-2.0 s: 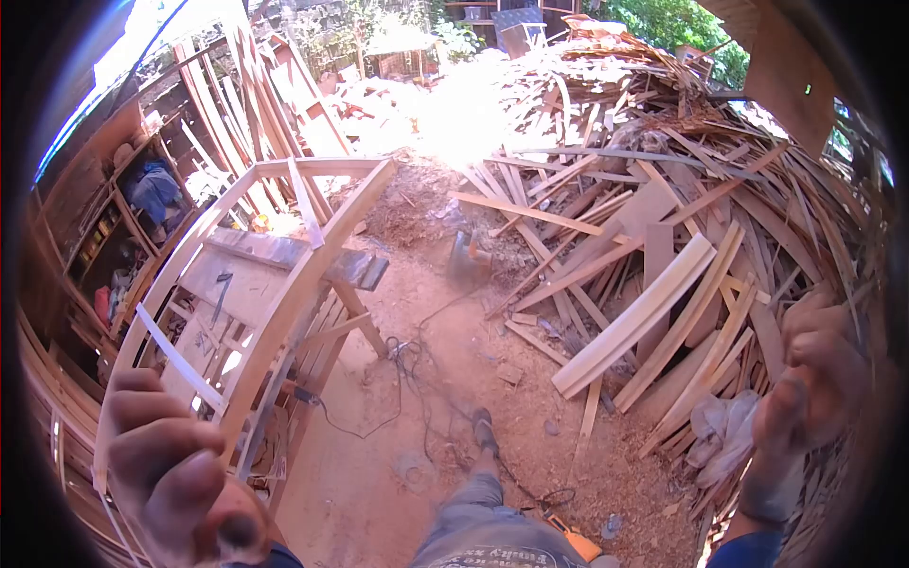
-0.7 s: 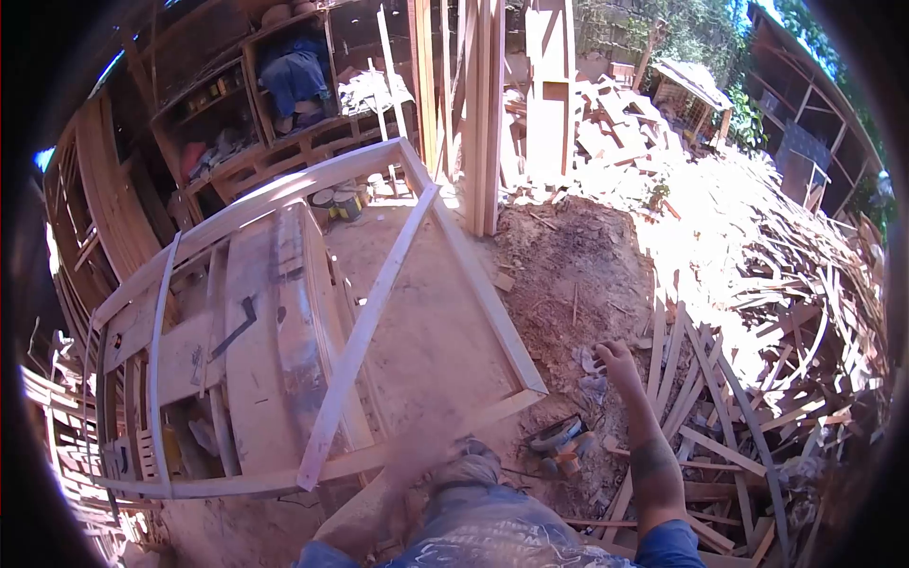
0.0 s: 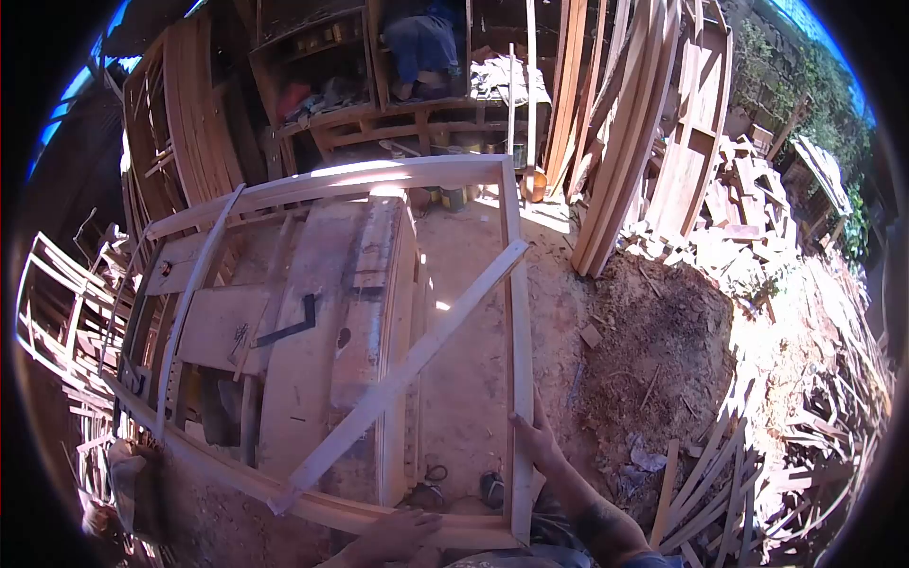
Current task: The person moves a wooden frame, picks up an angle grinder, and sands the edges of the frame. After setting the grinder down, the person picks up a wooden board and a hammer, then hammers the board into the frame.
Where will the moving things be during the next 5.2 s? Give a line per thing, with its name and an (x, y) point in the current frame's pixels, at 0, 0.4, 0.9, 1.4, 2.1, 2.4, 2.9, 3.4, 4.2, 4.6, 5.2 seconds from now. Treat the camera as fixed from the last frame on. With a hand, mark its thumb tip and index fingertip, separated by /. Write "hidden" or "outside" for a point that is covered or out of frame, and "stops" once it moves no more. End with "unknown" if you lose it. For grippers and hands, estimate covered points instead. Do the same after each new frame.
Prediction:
large wooden frame with braces: (320, 334) (301, 331) (296, 330) (294, 302) (282, 340) (261, 344) (233, 346) (211, 333) stops
left hand: (428, 546)/(439, 523) (410, 538)/(409, 516) (523, 458)/(513, 449) (496, 338)/(493, 345) (463, 373)/(476, 380) (416, 398)/(427, 401) (329, 407)/(342, 410) (500, 397)/(499, 404) (575, 545)/(574, 543) outside outside
right hand: (513, 416)/(532, 384) (505, 419)/(513, 384) (578, 321)/(575, 330) (524, 202)/(522, 211) (500, 147)/(493, 161) (466, 155)/(463, 167) (414, 171)/(409, 182) (460, 244)/(471, 243) (493, 548)/(486, 543) outside (354, 567)/(359, 561)

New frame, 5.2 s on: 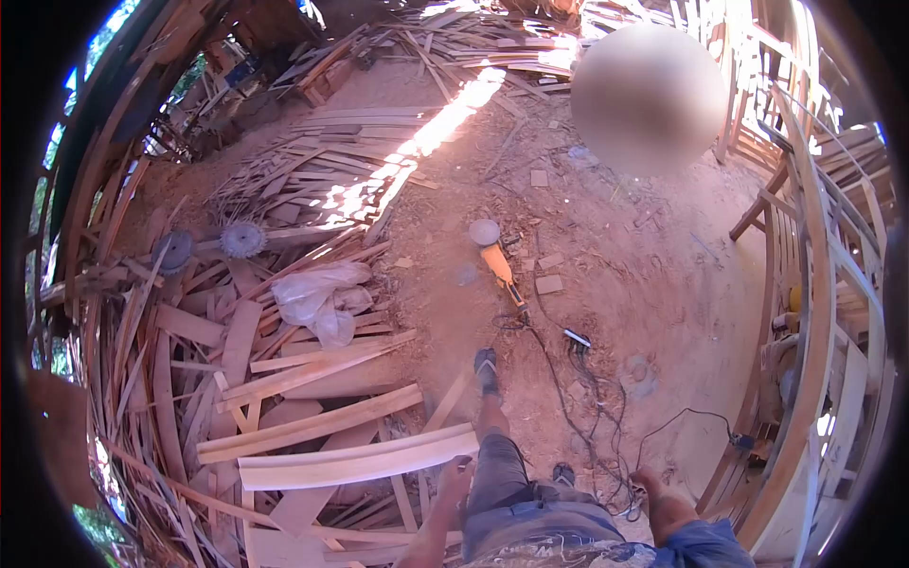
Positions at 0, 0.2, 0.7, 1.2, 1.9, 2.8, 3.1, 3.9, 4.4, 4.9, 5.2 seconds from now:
orange angle grinder: (496, 263) (496, 263) (496, 263) (486, 242) (545, 302) (626, 536) outside outside outside outside outside
left hand: (471, 464)/(468, 459) (482, 386)/(477, 380) (461, 332)/(458, 330) (458, 324)/(457, 323) (498, 322)/(503, 305) (629, 548)/(639, 532) outside unknown
right hand: (628, 476)/(631, 483) (591, 427)/(591, 438) (531, 307)/(537, 315) (499, 256)/(488, 256) (545, 337)/(560, 333) outside outside unknown

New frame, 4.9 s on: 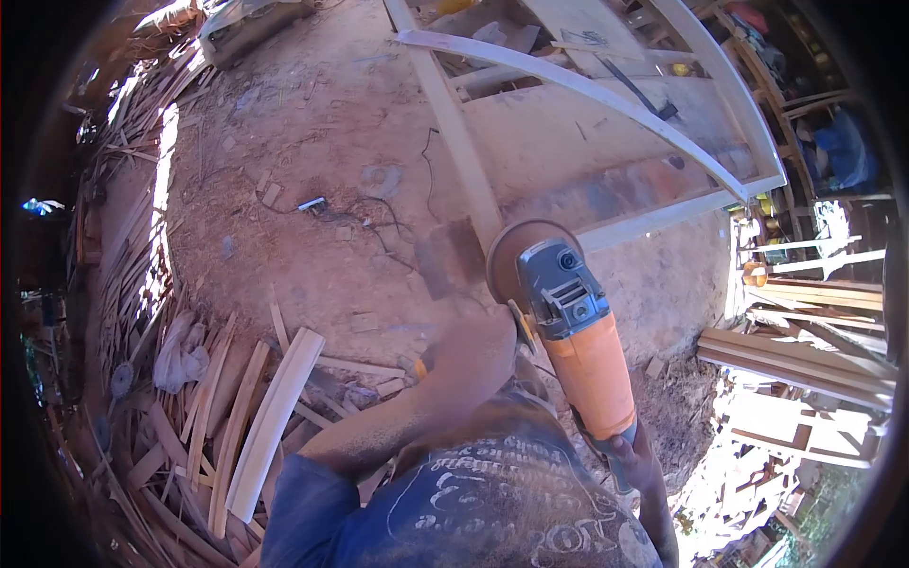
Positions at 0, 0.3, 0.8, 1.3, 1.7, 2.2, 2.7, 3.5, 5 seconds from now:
orange angle grinder: (582, 358) (594, 362) (649, 322) (750, 274) (657, 302) (620, 320) (615, 330) (745, 281) (572, 190)
left hand: (508, 343)/(497, 323) (520, 347)/(514, 333) (588, 316)/(574, 297) (714, 263)/(710, 250) (597, 319)/(582, 316) (553, 334)/(541, 327) (548, 345)/(530, 329) (712, 257)/(710, 254) (515, 236)/(501, 241)
right hand: (620, 441)/(611, 402) (622, 442)/(614, 411) (689, 392)/(675, 365) (769, 336)/(747, 337) (710, 353)/(686, 334) (663, 381)/(648, 356) (660, 389)/(646, 361) (759, 350)/(740, 359) (665, 215)/(645, 209)

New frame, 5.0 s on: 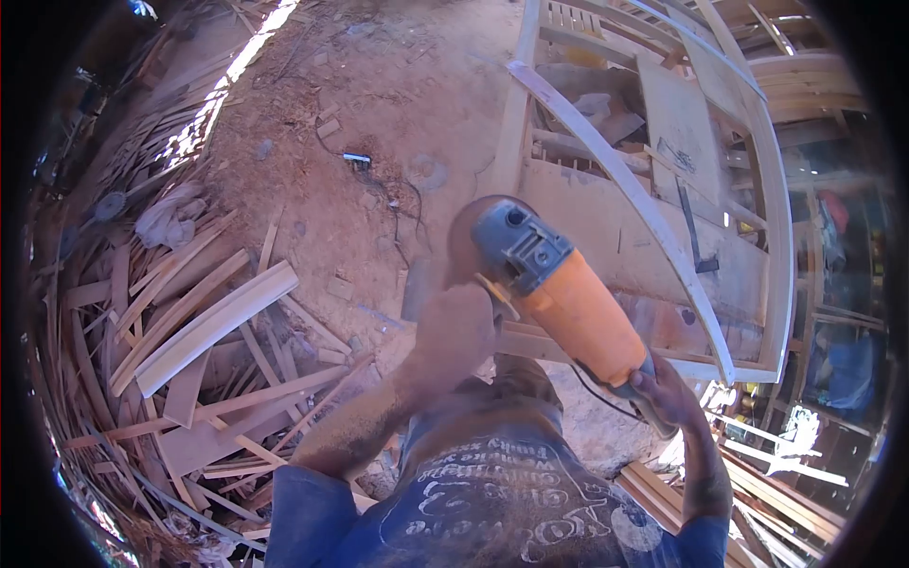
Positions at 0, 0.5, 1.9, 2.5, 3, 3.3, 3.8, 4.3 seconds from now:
orange angle grinder: (571, 305) (570, 294) (566, 444) (712, 494) (753, 450) (766, 434) (773, 427) (768, 434)
left hand: (496, 317)/(482, 313) (499, 302)/(482, 293) (521, 423)/(520, 401) (711, 488)/(708, 467) (746, 437)/(742, 424) (766, 422)/(764, 410) (774, 413)/(772, 401) (764, 420)/(761, 414)
right hand: (638, 375)/(628, 354) (634, 361)/(622, 348) (573, 522)/(586, 486) (699, 541)/(690, 524) (750, 496)/(738, 484) (761, 477)/(751, 469) (771, 467)/(760, 461) (770, 472)/(759, 465)

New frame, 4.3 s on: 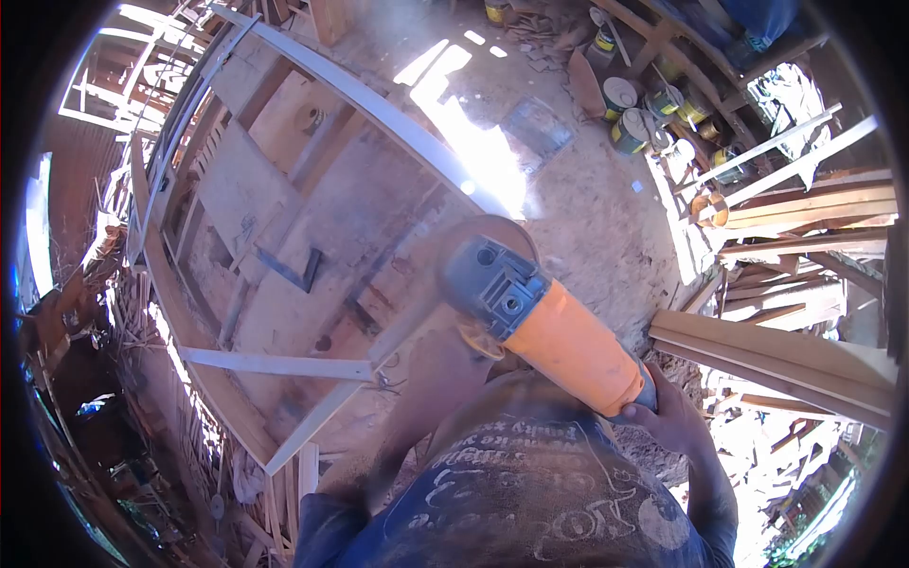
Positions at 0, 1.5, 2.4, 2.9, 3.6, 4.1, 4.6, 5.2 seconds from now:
orange angle grinder: (561, 338) (512, 344) (583, 264) (489, 365) (571, 348) (615, 313) (576, 409) (464, 469)
left hand: (491, 352)/(482, 344) (444, 363)/(439, 356) (489, 273)/(471, 264) (431, 390)/(421, 382) (478, 368)/(465, 356) (514, 326)/(506, 307) (498, 460)/(487, 442) (412, 561)/(408, 551)
right hand: (621, 411)/(636, 367) (582, 409)/(602, 364) (631, 339)/(635, 312) (559, 426)/(578, 377) (600, 430)/(622, 382) (636, 418)/(639, 385) (577, 522)/(594, 480) (484, 545)/(483, 513)

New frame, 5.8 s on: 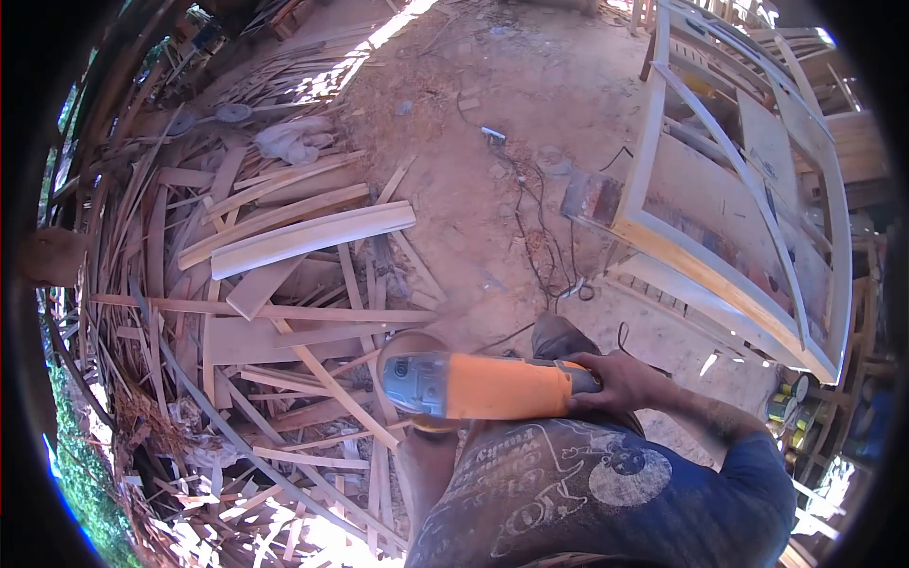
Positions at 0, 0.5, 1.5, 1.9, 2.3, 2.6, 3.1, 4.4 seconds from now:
large wooden frame with braces: (746, 192) (746, 192) (746, 192) (746, 192) (746, 192) (746, 192) (746, 192) (738, 142)
orange angle grinder: (490, 388) (432, 259) (522, 109) (411, 93) (400, 103) (409, 103) (409, 103) hidden
left hand: (452, 419)/(431, 412) (384, 239)/(370, 245) (337, 141)/(337, 147) (343, 85)/(343, 92) (326, 117)/(326, 122) (344, 100)/(346, 105) (419, 29)/(419, 31) (665, 6)/(669, 13)
right hand: (572, 407)/(572, 364) (479, 202)/(484, 188) (493, 82)/(497, 83) (398, 65)/(397, 70) (406, 75)/(406, 79) (465, 74)/(466, 79) (480, 89)/(476, 96) (660, 78)/(670, 74)

